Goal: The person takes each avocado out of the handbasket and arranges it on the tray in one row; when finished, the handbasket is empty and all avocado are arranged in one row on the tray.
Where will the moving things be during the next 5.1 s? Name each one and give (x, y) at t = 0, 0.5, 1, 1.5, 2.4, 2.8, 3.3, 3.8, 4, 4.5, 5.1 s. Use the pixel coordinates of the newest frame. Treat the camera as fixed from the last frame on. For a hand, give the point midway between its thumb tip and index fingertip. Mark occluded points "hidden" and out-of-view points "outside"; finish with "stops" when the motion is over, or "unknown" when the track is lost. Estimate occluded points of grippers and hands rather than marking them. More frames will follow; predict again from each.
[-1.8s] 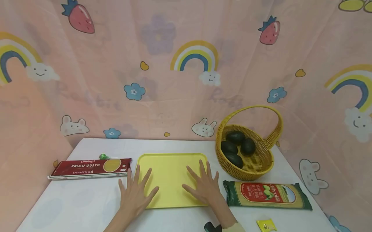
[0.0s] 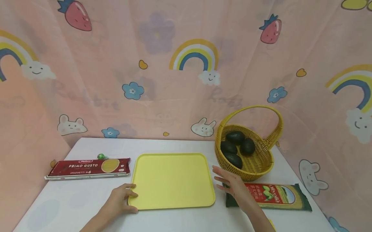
right hand: (221, 166) (239, 163) (248, 154) (245, 155) (239, 157) (237, 156) (239, 157) (241, 157) stops

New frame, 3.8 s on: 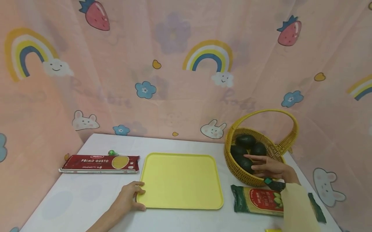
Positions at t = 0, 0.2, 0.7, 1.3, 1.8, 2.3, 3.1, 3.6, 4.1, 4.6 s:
dark green avocado: (246, 164) (247, 165) (248, 165) (249, 164) (253, 160) (253, 159) (233, 165) (218, 168) (202, 168) (189, 167)
right hand: (252, 161) (253, 161) (251, 161) (253, 160) (261, 157) (262, 158) (243, 166) (227, 168) (210, 168) (197, 166)

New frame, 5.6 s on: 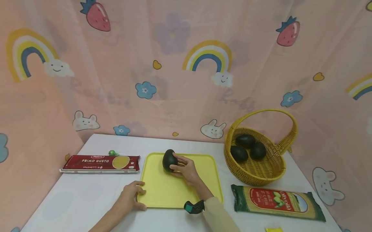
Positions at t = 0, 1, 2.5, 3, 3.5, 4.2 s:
dark green avocado: (170, 161) (155, 157) (152, 155) (152, 155) (153, 155) (155, 155)
right hand: (178, 159) (162, 154) (161, 153) (160, 154) (161, 154) (164, 153)

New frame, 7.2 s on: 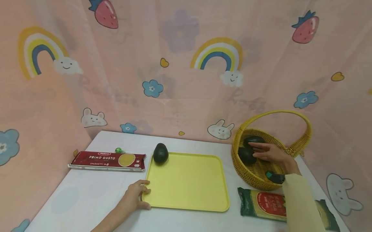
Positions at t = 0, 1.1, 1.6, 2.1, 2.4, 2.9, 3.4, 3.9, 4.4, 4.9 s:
dark green avocado: (246, 156) (245, 157) (245, 157) (247, 156) (249, 156) (252, 158) (253, 157) (256, 157) (249, 162) (231, 166)
right hand: (256, 149) (250, 153) (253, 153) (255, 152) (258, 152) (261, 154) (264, 153) (268, 153) (259, 158) (241, 164)

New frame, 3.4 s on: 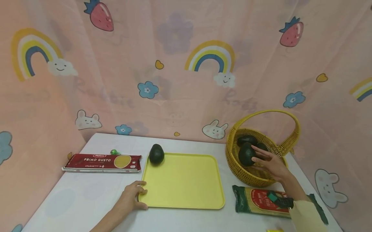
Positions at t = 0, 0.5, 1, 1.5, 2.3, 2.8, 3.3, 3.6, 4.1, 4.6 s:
dark green avocado: (246, 155) (249, 154) (242, 159) (226, 164) (202, 161) (193, 161) (186, 159) (182, 157) (177, 155) (173, 155)
right hand: (256, 151) (260, 151) (252, 156) (235, 161) (212, 160) (202, 159) (194, 156) (190, 155) (185, 152) (181, 152)

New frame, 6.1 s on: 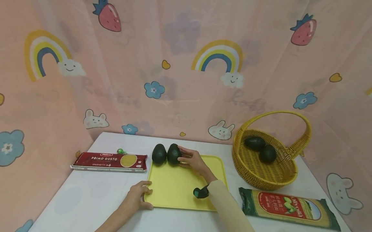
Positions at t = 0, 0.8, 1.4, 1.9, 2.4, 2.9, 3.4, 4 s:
right hand: (183, 152) (190, 153) (204, 154) (223, 163) (246, 164) (270, 162) (280, 152) (276, 149)

